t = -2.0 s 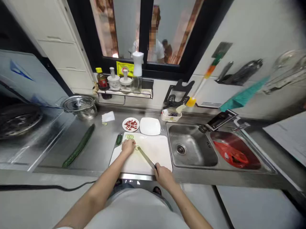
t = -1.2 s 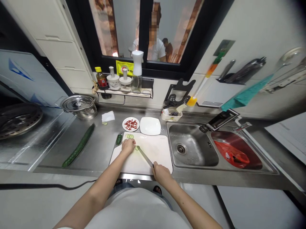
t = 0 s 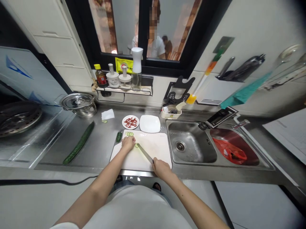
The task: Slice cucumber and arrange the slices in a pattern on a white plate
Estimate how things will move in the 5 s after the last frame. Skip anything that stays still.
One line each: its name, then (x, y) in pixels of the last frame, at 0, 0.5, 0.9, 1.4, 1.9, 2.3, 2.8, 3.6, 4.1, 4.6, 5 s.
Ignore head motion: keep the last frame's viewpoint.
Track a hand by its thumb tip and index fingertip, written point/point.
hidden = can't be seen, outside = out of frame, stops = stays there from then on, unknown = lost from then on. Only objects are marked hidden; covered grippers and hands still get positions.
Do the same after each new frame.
kitchen knife with black handle: (147, 156) (148, 155) (148, 153) (149, 157) (152, 162) (151, 161) (151, 158) stops
cucumber slice: (137, 146) (137, 145) (137, 146) (137, 146) (138, 145) (138, 145) (138, 146) (124, 148) (124, 148) hidden hidden
left hand: (135, 143)/(134, 141) (135, 143)/(134, 141) (135, 143)/(134, 141) (134, 142)/(135, 142) (137, 144)/(136, 145) (136, 144)/(136, 144) (137, 145)/(136, 146) (123, 148)/(122, 149) (121, 147)/(122, 145) (131, 136)/(131, 132) (129, 134)/(130, 133)
right hand: (154, 163)/(154, 163) (155, 160)/(155, 160) (156, 159)/(155, 158) (157, 163)/(156, 164) (159, 170)/(160, 170) (158, 170)/(158, 170) (157, 166)/(157, 168) stops

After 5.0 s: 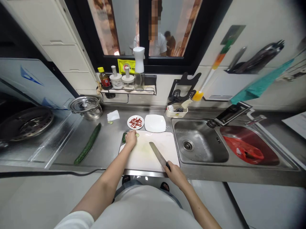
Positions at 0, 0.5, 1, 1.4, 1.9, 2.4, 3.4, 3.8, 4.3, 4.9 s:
cucumber slice: (137, 135) (142, 146) stops
left hand: (135, 135)/(136, 134) (142, 143)/(144, 144) (141, 143)/(141, 142) stops
right hand: (165, 166)/(166, 168) (165, 165)/(166, 167) (164, 165)/(165, 167) (163, 165)/(164, 167) (163, 165)/(164, 166) (163, 165)/(163, 166) (161, 164)/(162, 164) (163, 166)/(163, 166) (161, 163)/(162, 163) (161, 162)/(162, 162)

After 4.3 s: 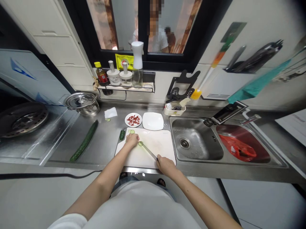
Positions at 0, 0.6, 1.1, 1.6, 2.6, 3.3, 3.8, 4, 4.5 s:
cucumber slice: (141, 144) (140, 144) (141, 144) (141, 144) (142, 144) (134, 150) (127, 148) stops
left hand: (138, 141)/(138, 140) (138, 141)/(138, 140) (138, 141)/(138, 140) (138, 140)/(138, 140) (140, 143)/(140, 142) (135, 149)/(132, 151) (125, 149)/(124, 148) (124, 149)/(125, 148) (132, 136)/(131, 132)

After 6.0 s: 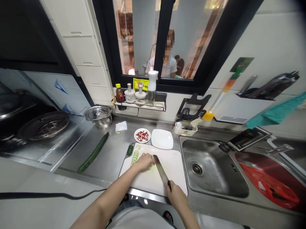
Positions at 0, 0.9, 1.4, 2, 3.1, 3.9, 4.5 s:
kitchen knife with black handle: (163, 174) (162, 182) (162, 183) (161, 181) (161, 182) (162, 179) (161, 179)
left hand: (151, 164)/(153, 165) (146, 163)/(145, 162) stops
right hand: (168, 183)/(167, 186) (169, 194)/(171, 196) (170, 194)/(171, 195) (169, 193)/(171, 194) (169, 192)/(170, 192) (170, 188)/(170, 187) (170, 189)/(170, 188)

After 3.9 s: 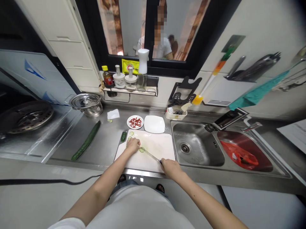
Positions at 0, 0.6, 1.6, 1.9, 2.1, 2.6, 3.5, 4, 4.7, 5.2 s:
kitchen knife with black handle: (155, 158) (154, 158) (155, 160) (157, 162) (159, 160) (161, 154) stops
cucumber slice: (142, 149) (141, 149) (142, 150) (142, 149) (142, 150) (143, 150) (127, 152) stops
left hand: (140, 147)/(139, 145) (140, 147)/(139, 145) (140, 147)/(139, 145) (139, 146)/(139, 145) (140, 147)/(141, 145) (141, 149)/(142, 148) (125, 152)/(125, 151) (126, 148)/(127, 147) (131, 132)/(132, 134) (132, 132)/(133, 132)
right hand: (162, 164)/(162, 164) (162, 165)/(163, 165) (162, 167)/(163, 168) (166, 171)/(166, 170) (167, 169)/(168, 169) (166, 163)/(166, 164) stops

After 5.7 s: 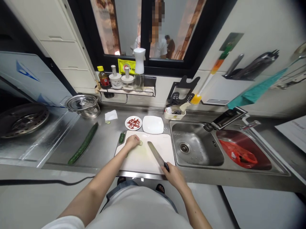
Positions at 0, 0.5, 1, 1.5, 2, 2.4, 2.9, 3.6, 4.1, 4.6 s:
kitchen knife with black handle: (158, 157) (153, 159) (151, 160) (150, 160) (150, 159) (150, 159) (149, 158) (150, 159) (150, 157) (151, 156)
right hand: (163, 166)/(164, 168) (159, 168)/(161, 169) (157, 168)/(159, 170) (157, 169)/(157, 170) (156, 167)/(157, 168) (156, 167)/(157, 168) (156, 167)/(156, 168) (157, 167)/(157, 168) (157, 165)/(157, 166) (158, 163)/(158, 164)

